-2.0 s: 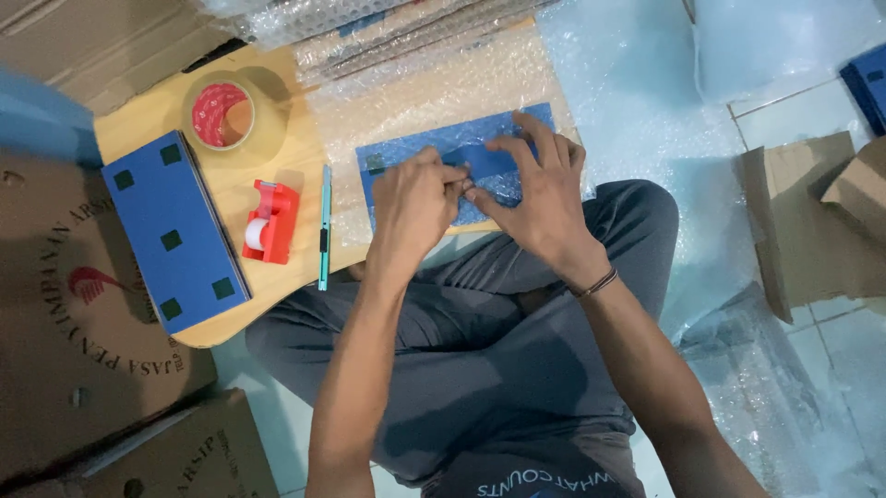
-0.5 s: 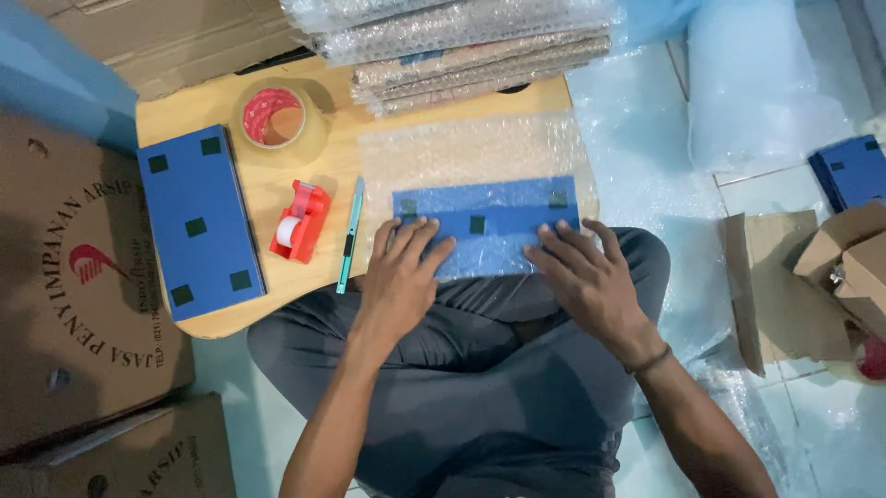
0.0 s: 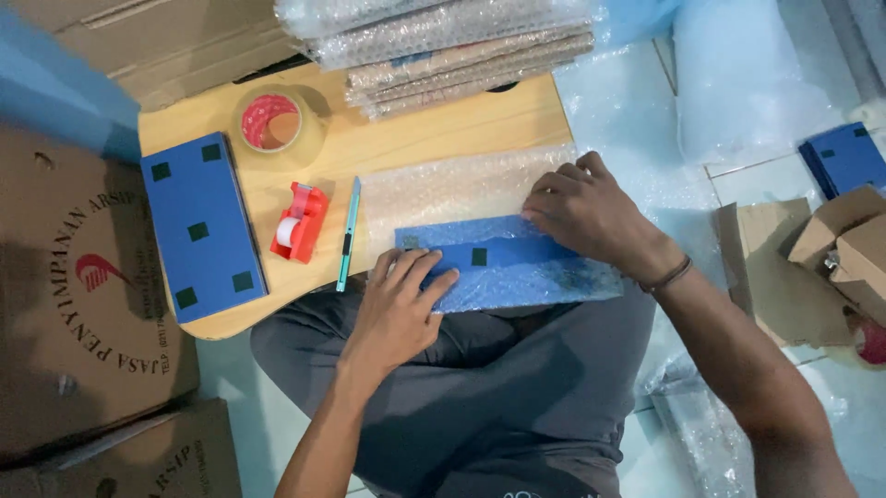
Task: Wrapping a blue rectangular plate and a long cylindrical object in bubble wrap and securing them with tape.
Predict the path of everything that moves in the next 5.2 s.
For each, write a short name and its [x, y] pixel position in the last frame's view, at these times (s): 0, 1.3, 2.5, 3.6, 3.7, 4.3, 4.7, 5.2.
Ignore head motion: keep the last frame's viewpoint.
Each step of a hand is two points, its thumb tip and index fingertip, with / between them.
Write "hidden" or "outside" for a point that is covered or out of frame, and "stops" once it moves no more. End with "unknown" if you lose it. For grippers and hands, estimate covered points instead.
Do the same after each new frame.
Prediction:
blue rectangular plate: [504, 261] [502, 273] [489, 206] [491, 213] [490, 213] [497, 211] [487, 216] [478, 206]
bubble wrap sheet: [485, 228] [484, 214] [490, 186] [492, 191] [491, 191] [491, 191] [479, 213] [473, 206]
left hand: [431, 295]/[459, 273] [428, 314]/[447, 282] [426, 181]/[438, 161] [431, 168]/[425, 136] [449, 165]/[465, 139] [473, 152]/[484, 125] [470, 195]/[471, 194] [484, 224]/[474, 198]
right hand: [526, 219]/[531, 208] [509, 202]/[493, 177] [528, 174]/[516, 158] [520, 202]/[542, 115] [521, 204]/[542, 115] [522, 203]/[551, 99] [521, 201]/[527, 135] [524, 203]/[530, 185]

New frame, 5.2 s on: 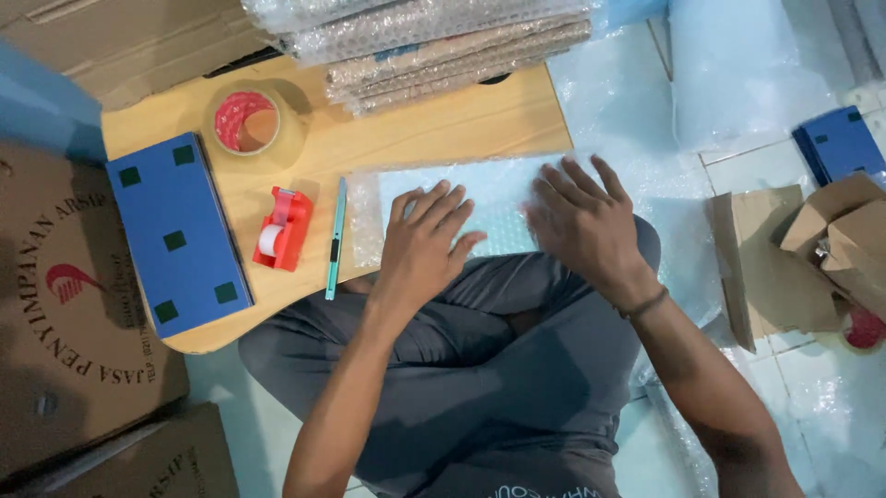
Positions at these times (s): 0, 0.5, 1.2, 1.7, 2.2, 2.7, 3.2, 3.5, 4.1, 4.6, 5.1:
blue rectangular plate: [479, 209] [477, 206] [480, 209] [471, 223] [473, 223] [472, 221] [474, 226] [476, 233] [476, 237] [487, 239] [491, 233]
bubble wrap sheet: [473, 209] [473, 206] [480, 209] [471, 223] [473, 223] [472, 221] [474, 226] [476, 233] [476, 237] [487, 239] [488, 233]
creased cardboard sheet with red print: [131, 41] [131, 41] [131, 41] [131, 41] [131, 41] [131, 41] [131, 41] [131, 41] outside [145, 1] outside
left hand: [486, 230]/[475, 202] [501, 253]/[477, 205] [458, 245]/[443, 203] [433, 253]/[434, 218] [433, 266]/[442, 225] [432, 266]/[440, 225] [431, 269]/[441, 229] [438, 278]/[443, 237] outside outside outside
right hand: [527, 204]/[533, 184] [517, 234]/[535, 187] [516, 237]/[494, 195] [521, 244]/[490, 208] [519, 238]/[496, 208] [517, 248]/[495, 209] [517, 253]/[498, 213] [522, 261]/[498, 220] [532, 275]/[504, 230] [531, 272]/[508, 228] [528, 255]/[506, 221]

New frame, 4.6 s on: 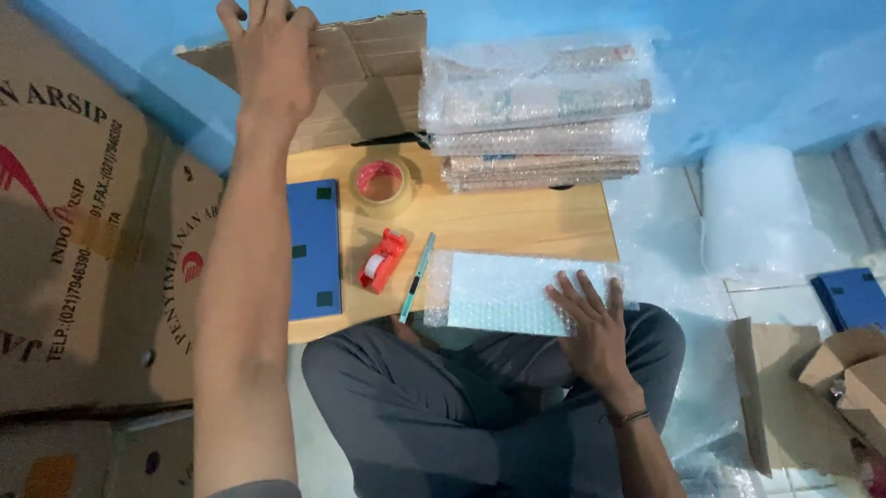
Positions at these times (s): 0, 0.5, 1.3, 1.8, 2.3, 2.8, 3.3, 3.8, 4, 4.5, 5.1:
blue rectangular plate: [529, 295] [534, 289] [551, 443] [555, 422] [566, 304] [517, 261] [514, 267] [515, 268] [518, 268] [520, 263] [519, 257]
bubble wrap sheet: [529, 295] [531, 289] [541, 444] [546, 423] [566, 304] [517, 261] [514, 267] [513, 267] [516, 267] [516, 262] [517, 257]
creased cardboard sheet with red print: [332, 80] [264, 62] [519, 251] [539, 222] [532, 240] [532, 240] [532, 240] [539, 243] [543, 237] [539, 233] [534, 234]
left hand: [314, 47]/[309, 34] [209, 17]/outside [514, 185]/[538, 141] [548, 169]/[565, 140] [488, 313]/[496, 268] [494, 321]/[503, 276] [491, 306]/[497, 280] [494, 305]/[499, 281] [505, 347]/[499, 297] [492, 293]/[502, 287] [492, 291]/[507, 218]
right hand: [562, 332]/[550, 288] [562, 316]/[549, 281] [600, 434]/[593, 415] [600, 426]/[593, 408] [598, 316]/[579, 294] [552, 296]/[542, 258] [555, 354]/[537, 291] [561, 347]/[542, 298] [562, 331]/[545, 296] [560, 309]/[554, 275] [562, 293]/[553, 205]

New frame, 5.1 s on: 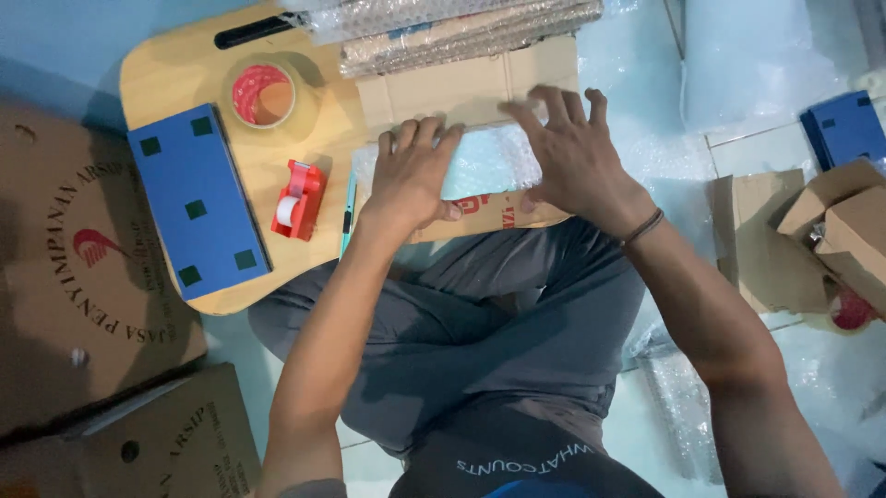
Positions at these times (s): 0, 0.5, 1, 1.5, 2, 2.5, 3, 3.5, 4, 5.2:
blue rectangular plate: [476, 172] [478, 174] [481, 176] [480, 180] [480, 183] [484, 187] stops
bubble wrap sheet: [473, 172] [475, 175] [478, 177] [480, 180] [480, 183] [484, 187] stops
creased cardboard sheet with red print: [473, 149] [468, 161] [463, 167] [461, 190] [475, 191] [492, 181] [494, 170] [489, 178] [492, 179] [482, 147]
left hand: [452, 215]/[455, 125] [454, 217]/[456, 131] [457, 218]/[459, 138] [460, 218]/[440, 168] [451, 212]/[449, 120] [461, 222]/[458, 136] [463, 212]/[461, 149] [466, 209]/[455, 143] [486, 254]/[457, 141] [500, 229]/[456, 139]
right hand: [529, 204]/[506, 101] [473, 175]/[478, 63] [465, 183]/[484, 52] [477, 210]/[505, 112] [499, 248]/[508, 149] [505, 245]/[506, 162] [509, 241]/[506, 168] [502, 247]/[513, 160] [493, 249]/[505, 135] [487, 231]/[508, 134]

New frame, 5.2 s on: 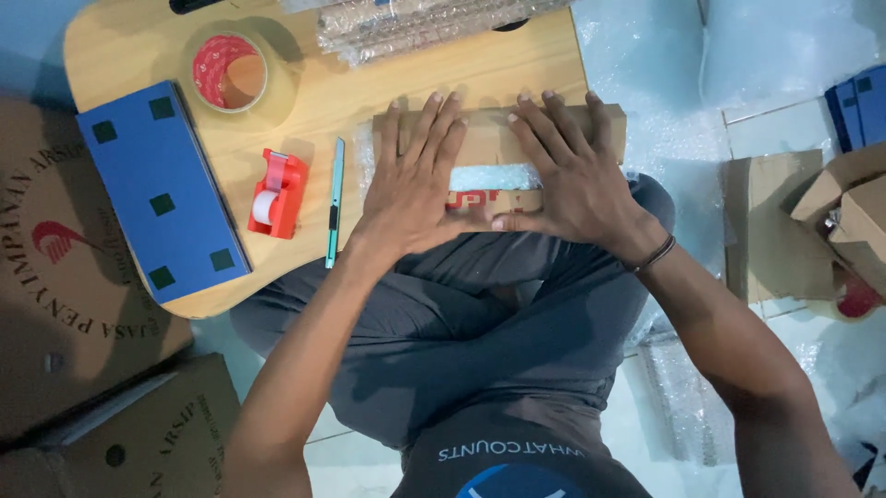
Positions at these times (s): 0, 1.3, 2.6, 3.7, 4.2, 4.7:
creased cardboard sheet with red print: [498, 169] [491, 167] [497, 156] [488, 145] [495, 142] [502, 161]
left hand: [503, 223]/[456, 119] [495, 218]/[455, 117] [472, 217]/[486, 164] [471, 212]/[472, 180] [490, 147]/[459, 55] [473, 158]/[466, 83]
right hand: [489, 226]/[515, 116] [488, 226]/[513, 132] [531, 245]/[533, 135] [552, 215]/[530, 165] [552, 209]/[530, 167] [556, 202]/[527, 162]

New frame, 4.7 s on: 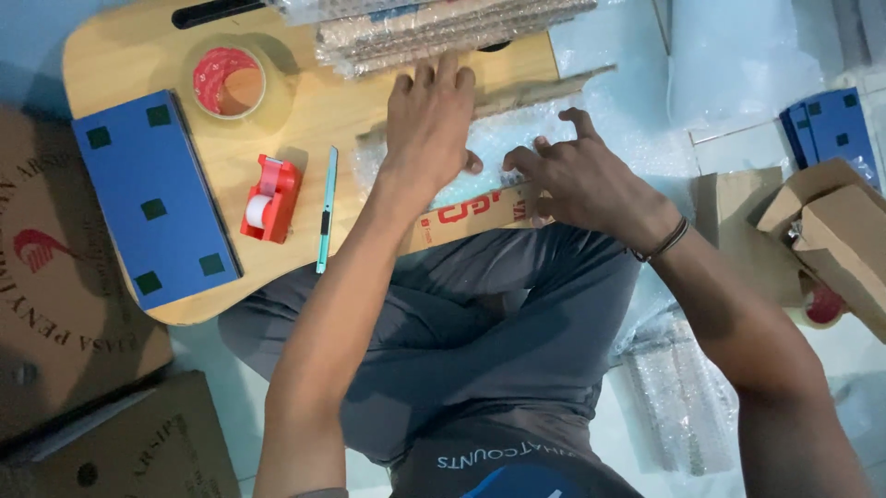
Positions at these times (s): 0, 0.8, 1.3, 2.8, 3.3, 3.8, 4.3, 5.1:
blue rectangular plate: [487, 163] [487, 171] [485, 174] [481, 171] [480, 170] [496, 177] [517, 190] [521, 179]
bubble wrap sheet: [487, 163] [487, 171] [485, 177] [482, 172] [480, 173] [496, 177] [517, 190] [521, 179]
creased cardboard sheet with red print: [491, 163] [490, 168] [489, 169] [488, 166] [482, 165] [505, 180] [518, 176] [515, 173]
left hand: [463, 161]/[456, 90] [496, 162]/[472, 125] [510, 204]/[480, 136] [492, 234]/[452, 129] [486, 233]/[444, 127] [444, 159]/[446, 107] [405, 142]/[413, 134] [523, 249]/[488, 141]
right hand: [543, 201]/[515, 163] [544, 214]/[519, 138] [494, 196]/[511, 136] [487, 184]/[499, 150] [497, 231]/[495, 102] [534, 232]/[538, 221] [593, 216]/[596, 226] [589, 189]/[600, 206]

